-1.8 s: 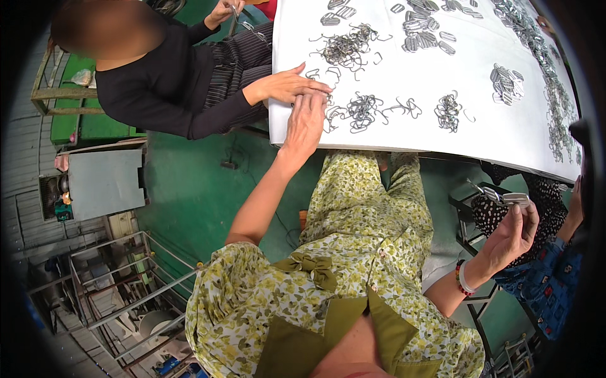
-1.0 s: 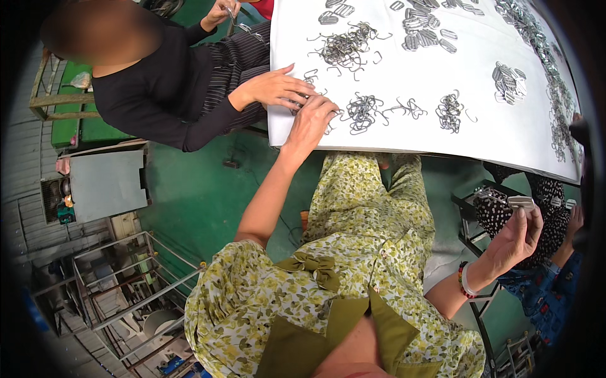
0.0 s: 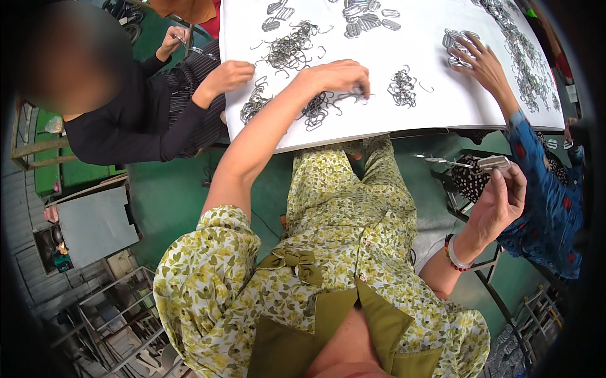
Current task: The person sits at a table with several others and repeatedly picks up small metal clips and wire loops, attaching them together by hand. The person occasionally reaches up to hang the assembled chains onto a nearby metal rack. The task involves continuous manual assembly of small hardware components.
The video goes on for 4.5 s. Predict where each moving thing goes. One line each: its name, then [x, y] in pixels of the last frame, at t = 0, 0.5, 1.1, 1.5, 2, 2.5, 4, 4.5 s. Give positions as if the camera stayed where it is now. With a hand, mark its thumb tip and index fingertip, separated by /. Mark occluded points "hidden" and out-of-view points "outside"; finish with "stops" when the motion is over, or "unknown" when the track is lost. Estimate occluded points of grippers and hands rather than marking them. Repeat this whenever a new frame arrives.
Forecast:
chain of linked metal clips: [476, 163] [485, 163] [482, 172] [480, 173] [484, 164] [476, 175] [467, 166] [483, 174]
medium tangle of wire hooks: [318, 108] [318, 108] [318, 108] [318, 108] [318, 108] [318, 108] [318, 108] [342, 94]
left hand: [351, 89]/[368, 94] [335, 90]/[339, 86] [339, 97]/[337, 93] [329, 86]/[330, 79] [289, 93]/[288, 88] [353, 90]/[350, 90] [307, 128]/[302, 104] [339, 107]/[334, 87]
right hand: [494, 175]/[509, 164] [497, 174]/[511, 164] [503, 187]/[513, 165] [500, 184]/[513, 176] [496, 177]/[510, 167] [494, 182]/[509, 173] [499, 176]/[510, 165] [500, 185]/[513, 175]

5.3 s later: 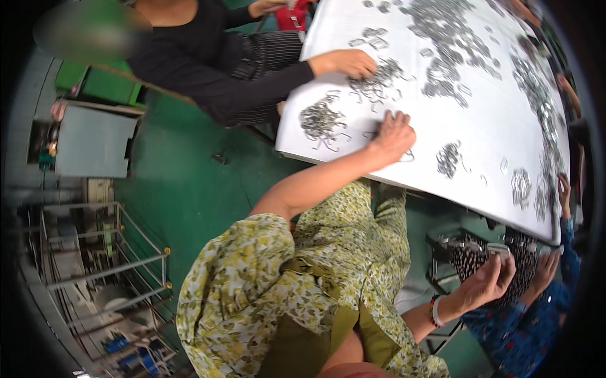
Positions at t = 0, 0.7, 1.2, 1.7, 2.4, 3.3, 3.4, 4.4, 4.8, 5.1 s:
chain of linked metal clips: [481, 247] [484, 243] [478, 233] [474, 236] [474, 236] [476, 241] [476, 240] [470, 227] [445, 202] [435, 200]
left hand: [400, 137]/[400, 135] [328, 108]/[327, 102] [319, 130]/[318, 113] [307, 112]/[310, 105] [327, 148]/[328, 144] [366, 162]/[365, 156] [367, 162]/[366, 155] [345, 104]/[343, 99] [360, 100]/[361, 97] [433, 183]/[437, 180]
right hand: [494, 262]/[507, 256] [499, 258]/[509, 251] [498, 254]/[509, 247] [497, 249]/[507, 243] [494, 251]/[505, 244] [494, 257]/[505, 249] [494, 256]/[505, 248] [480, 235]/[492, 229] [452, 208]/[459, 202] [442, 206]/[449, 199]

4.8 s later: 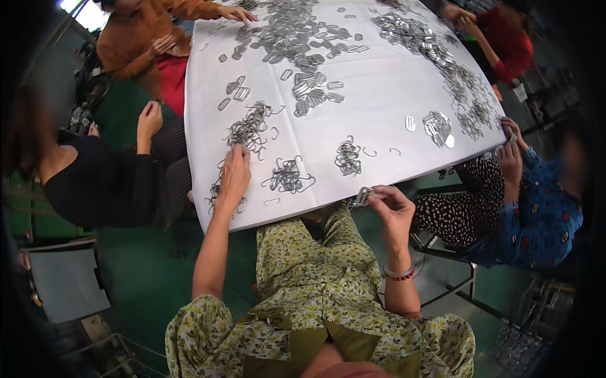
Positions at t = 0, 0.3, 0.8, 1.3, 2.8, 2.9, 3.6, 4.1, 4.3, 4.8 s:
chain of linked metal clips: [361, 198] [351, 202] [353, 203] [357, 199] [371, 183] [359, 190] [361, 198] [347, 203] [347, 202] [352, 202]
bent wire hook: hidden [343, 188] [358, 188] [360, 190] hidden hidden hidden hidden hidden hidden
bent wire hook: hidden hidden hidden hidden hidden hidden hidden [344, 185] [348, 186] [351, 197]
slotted oval metal clip: hidden hidden hidden hidden [374, 177] [369, 182] [369, 190] [352, 194] [352, 197] hidden
left hand: [249, 156]/[249, 153] [334, 192]/[337, 187] [352, 198]/[349, 191] [346, 199]/[345, 194] [356, 202]/[353, 191] [345, 200]/[340, 179] [252, 142]/[251, 142] [338, 196]/[340, 192] [345, 198]/[343, 193] [345, 208]/[344, 202]
right hand: [370, 199]/[374, 189] [360, 203]/[364, 192] [357, 205]/[364, 196] [359, 200]/[364, 186] [377, 184]/[389, 163] [372, 188]/[383, 167] [374, 196]/[381, 183] [357, 202]/[361, 189] [352, 205]/[356, 192] [358, 202]/[354, 189]

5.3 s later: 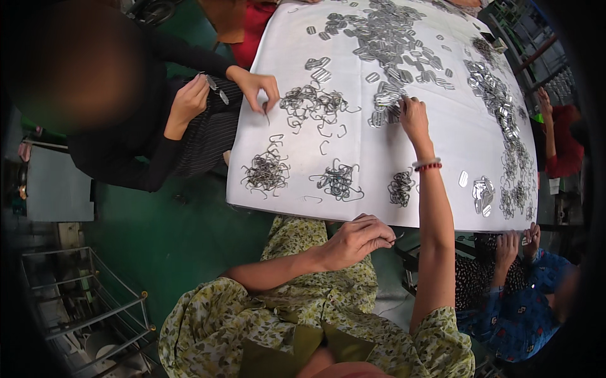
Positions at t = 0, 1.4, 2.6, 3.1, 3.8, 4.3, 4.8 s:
chain of linked metal clips: [396, 240] [377, 239] [384, 229] [370, 230] [402, 217] [386, 226] [385, 230]
slotted oval metal clip: hidden hidden hidden hidden [409, 213] [399, 223] [390, 228]
left hand: [388, 246]/[388, 239] [318, 135]/[311, 130] [381, 228]/[382, 223] [375, 234]/[379, 227] [394, 225]/[393, 219] [369, 206]/[374, 187] [315, 113]/[314, 108]
right hand: [399, 105]/[401, 102] [389, 242]/[400, 229] [380, 235]/[391, 221] [373, 112]/[378, 114] [411, 221]/[423, 209] [400, 231]/[412, 220] [391, 236]/[402, 227]

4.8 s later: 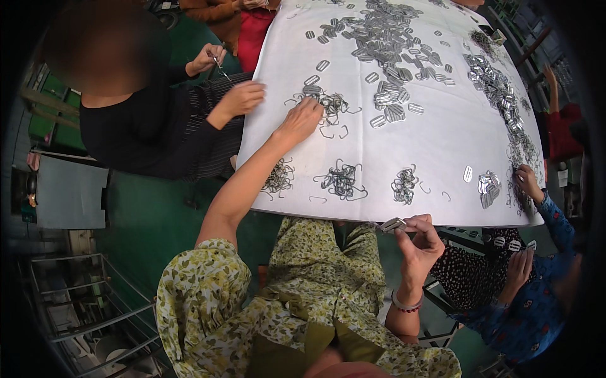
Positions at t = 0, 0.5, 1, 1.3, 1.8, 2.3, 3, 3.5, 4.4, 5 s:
chain of linked metal clips: [388, 227] [379, 221] [387, 226] [398, 233] [398, 232] [413, 218] [389, 234] [392, 233] [398, 233] [386, 237]
bent wire hook: hidden [381, 199] [393, 219] [401, 229] hidden hidden hidden hidden hidden hidden
slotted oval metal clip: hidden hidden hidden hidden [402, 118] [417, 213] [397, 232] [397, 232] hidden hidden
left hand: [319, 115]/[318, 111] [374, 201]/[374, 194] [385, 222]/[386, 218] [392, 240]/[392, 231] [391, 239]/[393, 231] [404, 228]/[404, 220] [324, 111]/[323, 109] [322, 102]/[320, 98] [391, 237]/[398, 229] [381, 247]/[385, 236]
right hand: [395, 232]/[405, 223] [388, 224]/[392, 217] [389, 232]/[403, 214] [416, 150]/[415, 141] [400, 124]/[398, 118] [421, 222]/[430, 213] [403, 237]/[414, 225] [400, 239]/[412, 225] [412, 234]/[416, 224] [415, 115]/[414, 106]

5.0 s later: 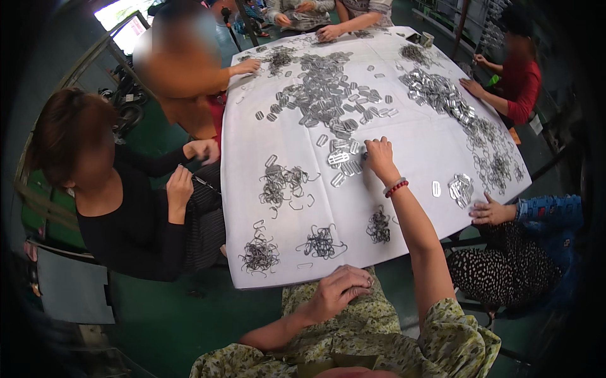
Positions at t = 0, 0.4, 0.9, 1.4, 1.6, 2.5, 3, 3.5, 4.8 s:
chain of linked metal clips: [368, 282] [367, 277] [377, 266] [363, 276] [360, 277] [359, 296] [341, 296] [345, 289] [362, 290]
slotted oval metal clip: hidden [383, 219] [380, 262] [370, 273] [368, 274] [366, 292] [345, 298] [347, 289] hidden
left hand: [367, 291]/[367, 282] [367, 280]/[365, 273] [370, 276]/[367, 270] [300, 194]/[299, 192] [307, 177]/[302, 174] [314, 230]/[313, 222] [290, 179]/[290, 176] [300, 175]/[298, 173] [367, 293]/[364, 287]
right hand: [372, 153]/[367, 146] [379, 218]/[380, 218] [384, 270]/[389, 257] [376, 279]/[381, 270] [375, 280]/[379, 271] [371, 299]/[376, 291] [354, 302]/[353, 293] [357, 293]/[357, 285] [364, 170]/[368, 167]

